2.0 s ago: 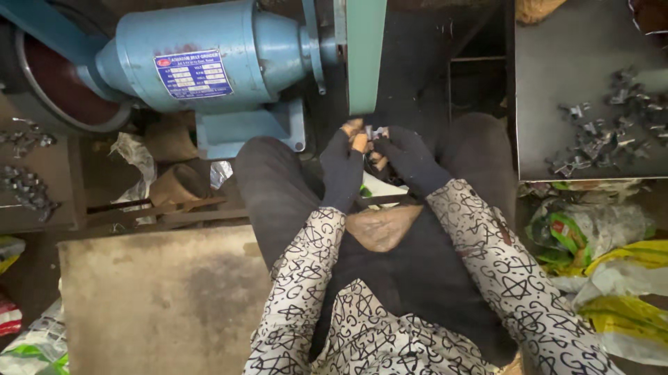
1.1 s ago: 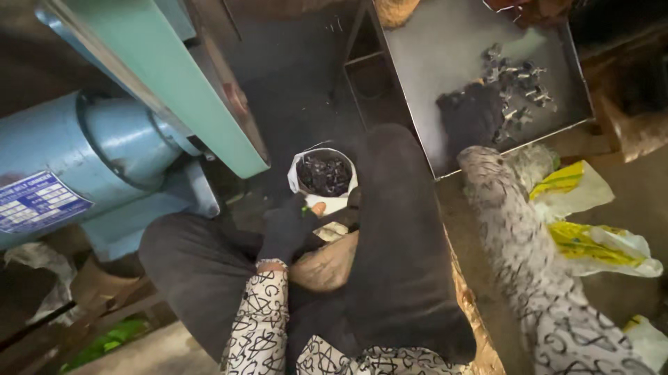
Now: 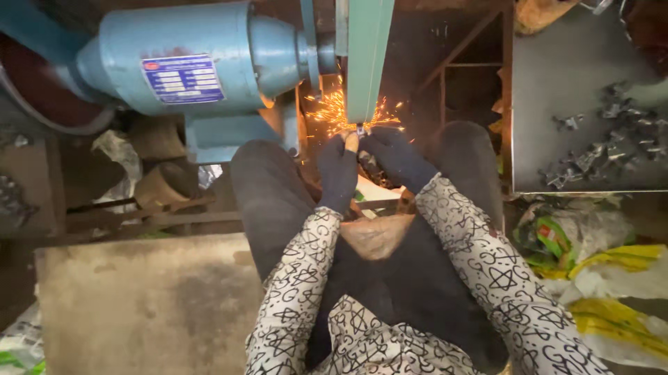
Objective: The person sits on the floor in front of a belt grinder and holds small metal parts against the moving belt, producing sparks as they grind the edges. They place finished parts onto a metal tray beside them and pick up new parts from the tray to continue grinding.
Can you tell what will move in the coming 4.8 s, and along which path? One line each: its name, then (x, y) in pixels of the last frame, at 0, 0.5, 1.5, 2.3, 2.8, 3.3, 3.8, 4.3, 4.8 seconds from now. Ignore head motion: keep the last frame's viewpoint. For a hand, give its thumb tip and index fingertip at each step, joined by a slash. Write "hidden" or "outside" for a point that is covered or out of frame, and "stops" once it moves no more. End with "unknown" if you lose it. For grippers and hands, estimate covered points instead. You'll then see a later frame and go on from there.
small metal part: (361, 130) (373, 127) (377, 130) (368, 128) hidden hidden hidden hidden hidden
small metal part: (568, 122) (568, 122) (568, 122) (568, 122) (568, 122) (375, 156) (359, 129) (368, 133) (367, 138)
left hand: (354, 137)/(359, 135) (366, 140)/(368, 141) (368, 135)/(370, 140) (355, 134)/(356, 138) (384, 165)/(378, 158) (370, 148)/(384, 149) (353, 138)/(361, 133) (360, 139)/(362, 135) (363, 141)/(369, 135)
right hand: (362, 141)/(363, 144) (375, 138)/(369, 136) (387, 133)/(381, 136) (371, 137)/(370, 137) (493, 112)/(515, 101) (406, 131)/(405, 132) (363, 147)/(358, 153) (374, 142)/(365, 141) (377, 147)/(375, 154)

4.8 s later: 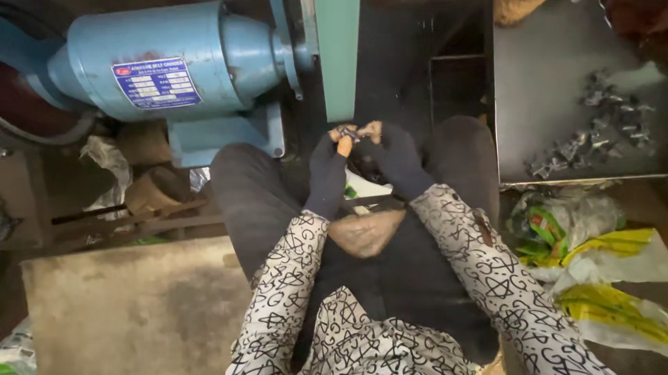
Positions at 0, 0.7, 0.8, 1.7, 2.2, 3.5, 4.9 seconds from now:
small metal part: (352, 134) (370, 128) (364, 137) (361, 130) hidden hidden hidden
left hand: (347, 139)/(353, 132) (354, 135)/(354, 128) (350, 136)/(355, 133) (351, 143)/(351, 137) (379, 184)/(369, 173) (340, 142)/(345, 135) (341, 134)/(342, 135)
right hand: (361, 144)/(360, 151) (379, 134)/(374, 126) (377, 142)/(372, 131) (374, 135)/(367, 130) (528, 115)/(532, 111) (350, 146)/(345, 150) (356, 133)/(356, 129)

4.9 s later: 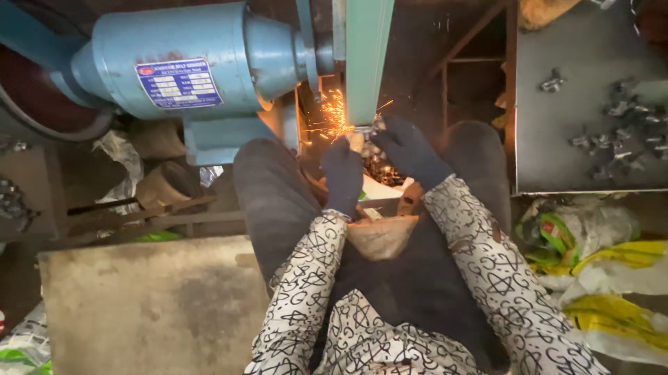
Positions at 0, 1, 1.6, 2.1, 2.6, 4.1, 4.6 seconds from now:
small metal part: (552, 81) (552, 81) (470, 116) (400, 146) (361, 131) (367, 134) (378, 129)
left hand: (360, 136)/(361, 137) (354, 134)/(352, 139) (389, 174)/(379, 165) (364, 143)/(379, 145) (354, 139)/(360, 131) (356, 140)/(362, 136) (371, 136)/(370, 136)
right hand: (376, 135)/(375, 132) (369, 134)/(366, 137) (501, 77)/(536, 68) (392, 155)/(390, 137) (368, 145)/(360, 150) (375, 141)/(370, 142) (385, 133)/(382, 134)

